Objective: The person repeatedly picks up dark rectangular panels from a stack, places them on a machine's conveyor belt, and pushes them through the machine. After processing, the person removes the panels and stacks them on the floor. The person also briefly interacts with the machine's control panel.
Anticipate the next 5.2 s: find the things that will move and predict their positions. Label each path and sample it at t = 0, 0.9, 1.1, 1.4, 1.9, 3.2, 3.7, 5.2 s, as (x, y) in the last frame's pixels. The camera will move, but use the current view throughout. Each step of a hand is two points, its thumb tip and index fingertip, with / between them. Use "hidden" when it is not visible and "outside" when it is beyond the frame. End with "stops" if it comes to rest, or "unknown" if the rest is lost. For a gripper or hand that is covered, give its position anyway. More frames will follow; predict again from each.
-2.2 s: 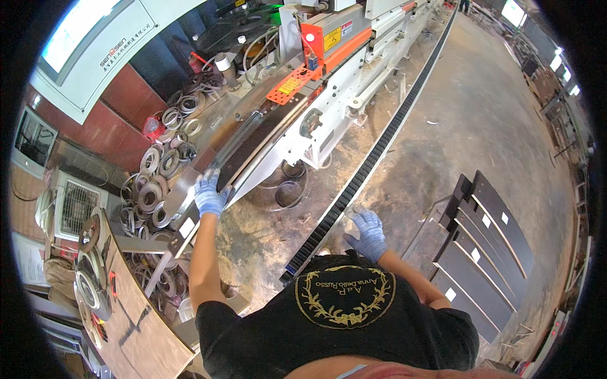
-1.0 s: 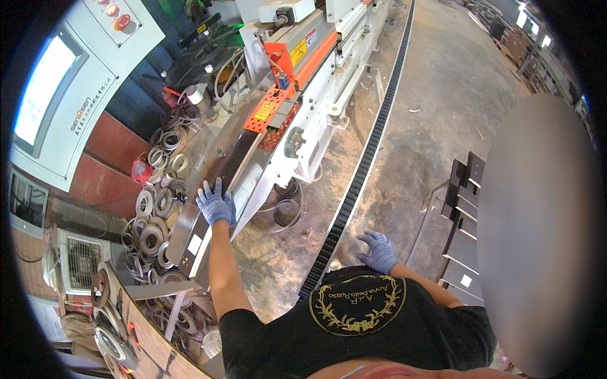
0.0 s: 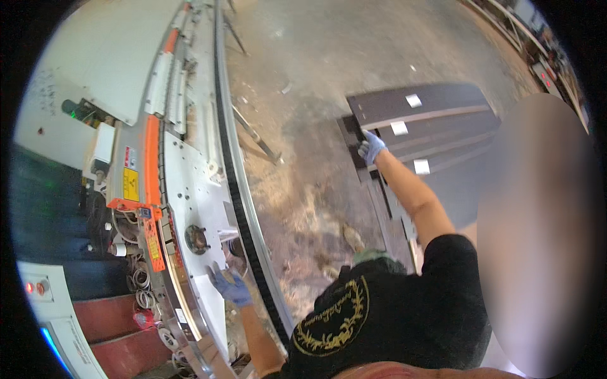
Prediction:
wide dark panel with white label: (421, 102) (399, 181) (369, 211) (266, 283) (218, 358) (173, 375) (170, 355) (152, 295)
left hand: (231, 265)/(212, 260) (338, 235)/(337, 227) (294, 272)/(291, 258) (234, 343)/(234, 324) (245, 354)/(244, 344) (227, 355)/(206, 359) (247, 376)/outside (269, 270)/(254, 264)
right hand: (366, 132)/(365, 138) (374, 225)/(360, 221) (398, 196)/(383, 195) (292, 261)/(287, 258) (264, 311)/(260, 311) (285, 281)/(280, 277) (214, 325)/(201, 303) (380, 165)/(376, 152)

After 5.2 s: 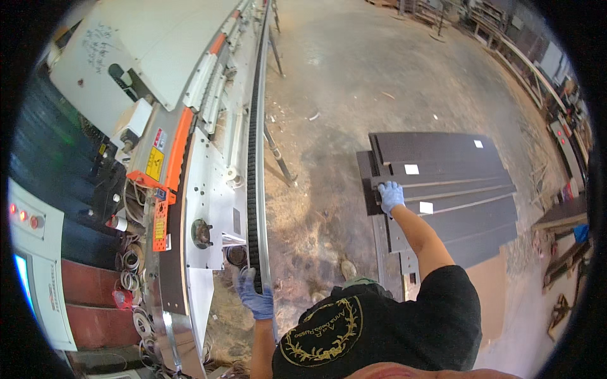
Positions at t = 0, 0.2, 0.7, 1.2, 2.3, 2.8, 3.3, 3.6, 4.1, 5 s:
narrow dark wooden strip: (446, 192) (442, 196) (363, 247) (276, 307) (173, 329) (169, 347) (168, 344) (167, 346) stops
left hand: (265, 279)/(252, 270) (301, 274)/(285, 260) (244, 286)/(238, 280) (282, 315)/(264, 295) (193, 338)/(178, 334) (184, 335)/(173, 336) stops
right hand: (385, 201)/(383, 189) (374, 218)/(371, 203) (373, 249)/(365, 230) (286, 299)/(271, 287) (311, 295)/(307, 277) (126, 284)/(109, 277) unknown

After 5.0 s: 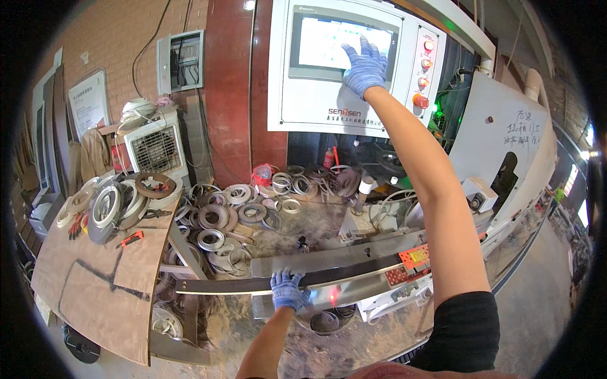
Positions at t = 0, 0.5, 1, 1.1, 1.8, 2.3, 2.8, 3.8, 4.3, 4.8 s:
narrow dark wooden strip: (303, 280) (297, 282) (362, 290) (370, 291) (379, 297) (379, 297) (379, 296) (373, 295) (373, 291) (412, 310)
left hand: (309, 290)/(303, 274) (311, 290)/(305, 274) (302, 289)/(295, 272) (301, 288)/(294, 272) (300, 285)/(297, 270) (300, 286)/(298, 270) (301, 286)/(298, 270) (301, 287)/(299, 271) (322, 280)/(320, 267) (371, 290)/(375, 275)
right hand: (352, 69)/(348, 43) (345, 106)/(344, 81) (389, 348)/(402, 337) (387, 359)/(399, 351) (380, 360)/(389, 355) (381, 360)/(389, 354) (382, 359)/(389, 354) (382, 360)/(391, 355) (381, 360)/(390, 355) outside

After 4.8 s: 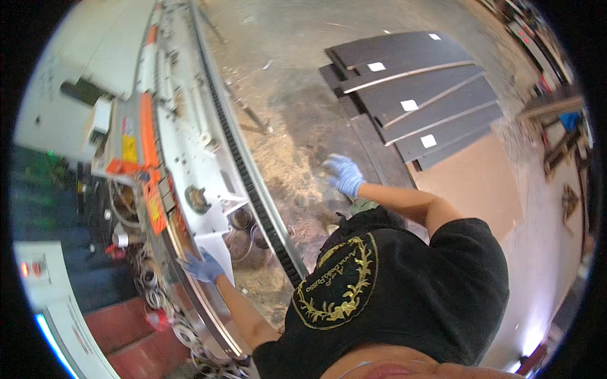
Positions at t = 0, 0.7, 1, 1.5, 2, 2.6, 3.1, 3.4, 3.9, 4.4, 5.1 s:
narrow dark wooden strip: (190, 261) (187, 168) (187, 168) hidden hidden hidden hidden hidden hidden hidden hidden
narrow dark wooden strip: (410, 73) (416, 69) (416, 80) (324, 178) (279, 264) (220, 340) (192, 330) (181, 319) (179, 318) (175, 308) (170, 291)
left hand: (201, 248)/(186, 247) (266, 230)/(250, 227) (269, 220)/(250, 216) (256, 242)/(259, 230) (299, 258)/(272, 252) (251, 315)/(230, 316) (214, 303)/(201, 302) (202, 286)/(190, 285) (201, 284)/(190, 284) unknown
right hand: (328, 177)/(328, 162) (356, 94)/(348, 82) (355, 124)/(349, 113) (339, 185)/(317, 165) (309, 215)/(294, 206) (300, 224)/(285, 212) (316, 218)/(304, 204) (320, 218)/(312, 202) (320, 232)/(310, 220) (319, 234)/(310, 222) (330, 218)/(326, 203)

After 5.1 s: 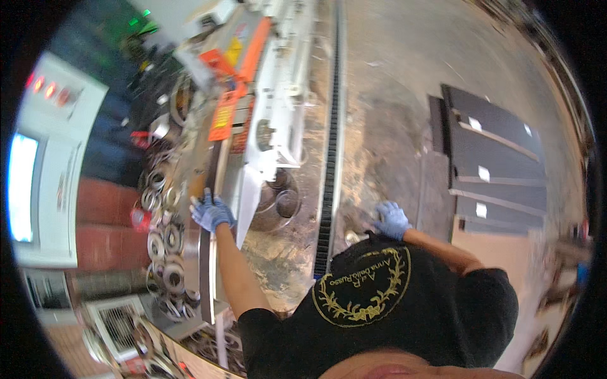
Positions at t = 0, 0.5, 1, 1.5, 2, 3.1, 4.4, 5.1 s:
narrow dark wooden strip: (211, 201) (314, 158) (314, 158) (314, 158) hidden hidden hidden hidden
narrow dark strip with white label: (499, 177) (505, 176) (503, 176) (420, 192) (359, 210) (204, 243) (206, 228) (207, 226)
left hand: (216, 197)/(207, 190) (276, 181)/(268, 168) (346, 203)/(337, 182) (273, 207)/(266, 198) (318, 245)/(309, 221) (214, 233)/(202, 225) (215, 224)/(203, 217) (215, 222)/(203, 215)
right hand: (372, 224)/(376, 209) (443, 191)/(455, 188) (439, 179)/(437, 170) (425, 199)/(423, 180) (332, 227)/(319, 210) (373, 220)/(372, 200) (366, 226)/(364, 208) (365, 226)/(365, 208)

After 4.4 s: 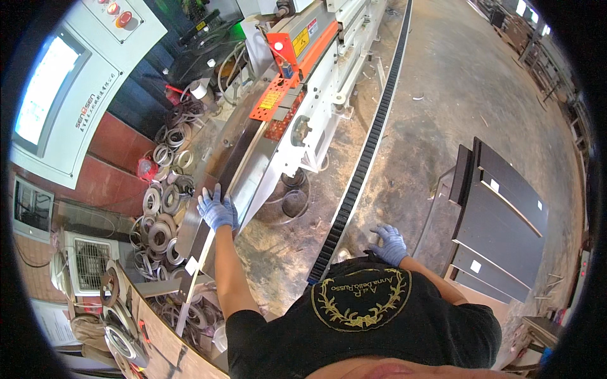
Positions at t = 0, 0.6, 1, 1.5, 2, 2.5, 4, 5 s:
narrow dark strip with white label: (219, 197) (220, 195) (225, 177) (248, 153) (248, 153) (248, 153) hidden hidden
narrow dark strip with white label: (508, 198) (508, 198) (508, 198) (508, 198) (507, 203) (504, 203) (291, 222) (228, 182)
left hand: (228, 196)/(217, 185) (227, 194)/(218, 184) (229, 173)/(221, 164) (311, 179)/(304, 161) (339, 213)/(332, 190) (342, 213)/(333, 191) (286, 244)/(270, 219) (238, 178)/(228, 166)
right hand: (370, 246)/(373, 229) (370, 246)/(374, 230) (389, 246)/(398, 232) (474, 203)/(479, 191) (475, 202)/(478, 186) (476, 193)/(481, 181) (353, 236)/(349, 211) (368, 247)/(372, 228)

